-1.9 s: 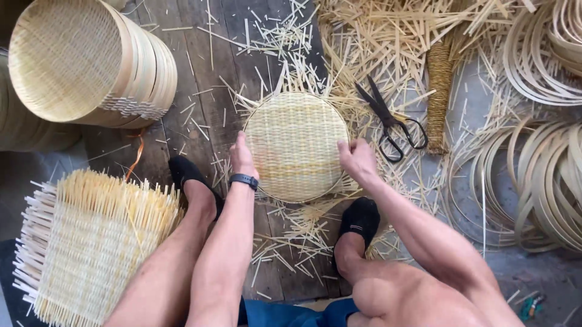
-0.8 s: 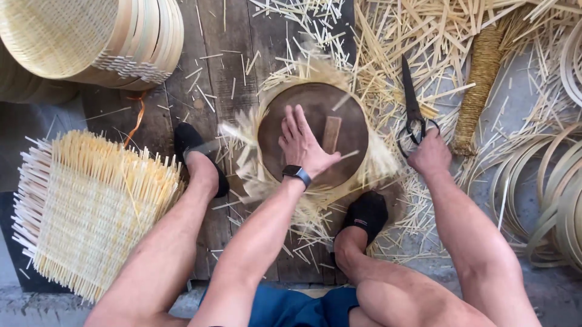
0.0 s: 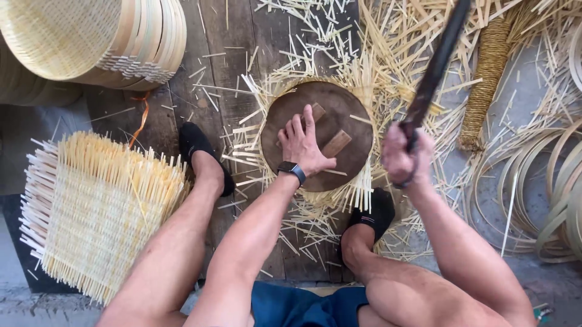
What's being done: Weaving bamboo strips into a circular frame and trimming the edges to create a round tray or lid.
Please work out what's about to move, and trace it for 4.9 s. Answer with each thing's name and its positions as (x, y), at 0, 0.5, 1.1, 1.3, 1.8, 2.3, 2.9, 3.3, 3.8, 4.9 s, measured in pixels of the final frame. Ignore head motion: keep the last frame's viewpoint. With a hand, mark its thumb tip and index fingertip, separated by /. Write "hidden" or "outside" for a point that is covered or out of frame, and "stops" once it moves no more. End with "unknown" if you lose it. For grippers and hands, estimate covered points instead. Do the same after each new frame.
round woven bamboo tray: (316, 135) (313, 134) (316, 136) (318, 139) (317, 144) (316, 143) (312, 147) (310, 146) (312, 149) (305, 147)
dark wooden disc with two handles: (316, 136) (314, 135) (317, 137) (318, 140) (317, 144) (316, 143) (312, 147) (310, 146) (312, 149) (305, 147)
large black scissors: (424, 95) (405, 148) (387, 121) (391, 121) (389, 119) (390, 120) (386, 124) (402, 112) (361, 115) (355, 115)
left hand: (333, 161)/(305, 103) (334, 162)/(304, 103) (332, 162)/(306, 104) (330, 165)/(307, 105) (316, 180)/(327, 115) (318, 184)/(328, 121) (343, 143)/(294, 113) (339, 164)/(307, 114) (336, 175)/(319, 118) (312, 170)/(330, 138)
right hand: (394, 125)/(394, 140) (397, 164)/(420, 167) (392, 138)/(417, 131) (404, 137)/(423, 140) (413, 128)/(428, 134) (413, 129)/(424, 134) (397, 135)/(415, 131) (411, 125)/(432, 128) (379, 132)/(397, 115) (377, 123)/(389, 115)

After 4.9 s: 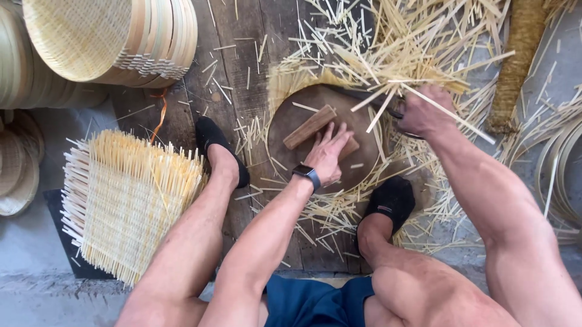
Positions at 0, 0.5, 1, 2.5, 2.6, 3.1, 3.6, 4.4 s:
large black scissors: (377, 102) (374, 94) (389, 106) (410, 93) (403, 105) (459, 103) (511, 53) (457, 106)
clump of bamboo offcuts: (400, 59) (400, 59) (400, 59) (410, 59) (412, 59) (425, 55) (441, 18) hidden
left hand: (332, 162)/(350, 128) (325, 167)/(349, 144) (350, 121)/(293, 127) (339, 171)/(329, 119) (339, 173)/(330, 120) (337, 177)/(332, 123) (338, 176)/(332, 122) (355, 94)/(347, 90)
right hand: (402, 110)/(415, 101) (397, 105)/(410, 99) (409, 126)/(434, 94) (426, 106)/(449, 115) (413, 115)/(443, 114) (456, 121)/(480, 133) (491, 61)/(533, 63) (387, 141)/(393, 136)

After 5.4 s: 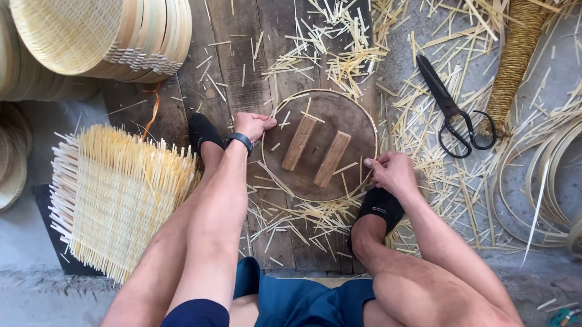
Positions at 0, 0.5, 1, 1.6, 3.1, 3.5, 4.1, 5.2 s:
round woven bamboo tray: (319, 145) (321, 143) (320, 128) (361, 97) (318, 121) (327, 93) (50, 11) (48, 46)
dark wooden disc with two handles: (319, 145) (321, 143) (320, 128) (363, 110) hidden (325, 120) stops
square woven bamboo mat: (129, 203) (129, 203) (129, 203) (129, 203) (129, 203) (129, 203) (129, 203) (127, 191)
left hand: (275, 122)/(270, 119) (276, 171)/(285, 173) (282, 157)/(281, 154) (326, 130)/(316, 102) (350, 136)/(339, 116) (320, 171)/(330, 152) (102, 40)/(102, 17) (181, 222)/(149, 202)
right hand: (366, 161)/(375, 166) (369, 164)/(371, 161) (370, 148)/(379, 142) (359, 121)/(351, 113) (378, 180)/(376, 172) stops

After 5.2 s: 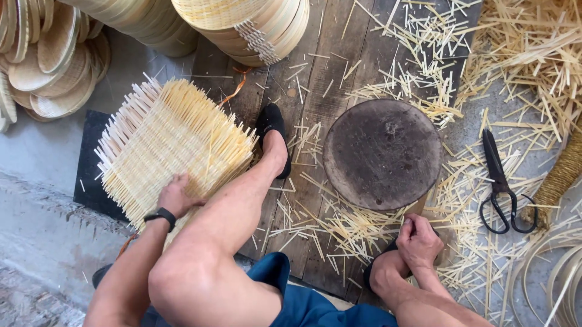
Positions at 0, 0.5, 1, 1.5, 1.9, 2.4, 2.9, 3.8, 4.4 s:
square woven bamboo mat: (173, 154) (217, 90) (390, 153) (388, 155) (377, 158) (368, 154) (367, 153) (374, 153) (378, 154)
left hand: (205, 203)/(183, 173) (173, 158)/(182, 138) (362, 222)/(375, 200) (323, 148)/(318, 142) (325, 150)/(309, 134) (326, 147)/(303, 126) (322, 145)/(299, 127) (325, 145)/(298, 129) (331, 145)/(305, 129)
right hand: (408, 219)/(408, 217) (412, 215)/(411, 213) (446, 184)/(441, 178) (444, 183)/(444, 174) outside outside outside (550, 169)/(565, 158) outside

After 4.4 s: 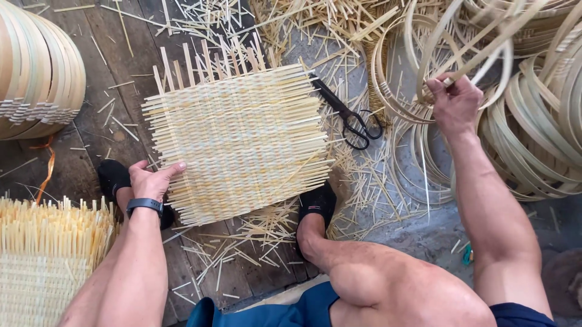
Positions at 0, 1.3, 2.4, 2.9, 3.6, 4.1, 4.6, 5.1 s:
thin bamboo hoop: (464, 45) (453, 60) (530, 80) (463, 112) (313, 184) (302, 167) (245, 121) (228, 121)
bunch of tangled bamboo hoops: (446, 55) (433, 62) (435, 64) (419, 70) stops
left hand: (183, 165)/(147, 162) (187, 165)/(152, 160) (421, 115)/(430, 103) (364, 93)/(331, 64) (164, 92)/(256, 171) (196, 115)/(247, 137) (126, 106)/(150, 123) (157, 130)/(156, 123)
right hand: (428, 82)/(434, 82) (411, 97)/(435, 104) (527, 87)/(532, 90) unknown

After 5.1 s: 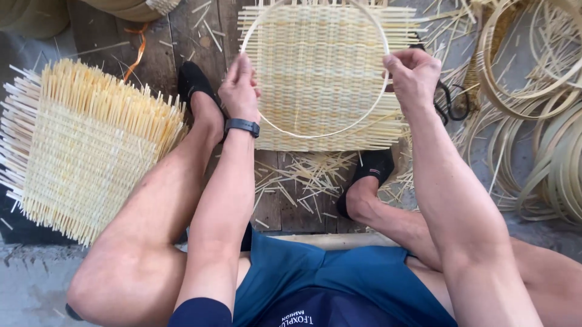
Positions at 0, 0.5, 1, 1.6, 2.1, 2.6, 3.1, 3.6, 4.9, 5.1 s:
square woven bamboo mat: (323, 77) (323, 77) (323, 77) (323, 77) (323, 77) (329, 71) (327, 67) (323, 78) (309, 81) (313, 88)
thin bamboo hoop: (315, 65) (316, 76) (320, 81) (326, 84) (324, 88) (330, 77) (326, 82) (321, 87) (307, 83) (311, 90)
left hand: (245, 59)/(244, 53) (251, 76)/(247, 70) (259, 86)/(254, 84) (267, 89)/(262, 87) (265, 96)/(259, 95) (313, 22)/(303, 27) (319, 19)/(317, 18) (318, 22)/(304, 40) (246, 74)/(245, 79) (240, 66)/(247, 73)
right hand: (388, 55)/(389, 51) (377, 79)/(385, 71) (384, 80)/(387, 76) (385, 84)/(390, 80) (385, 88)/(389, 85) (294, 148)/(297, 109) (332, 29)/(332, 15) (357, 17)/(363, 36) (376, 88)/(375, 91) (364, 86)/(367, 91)

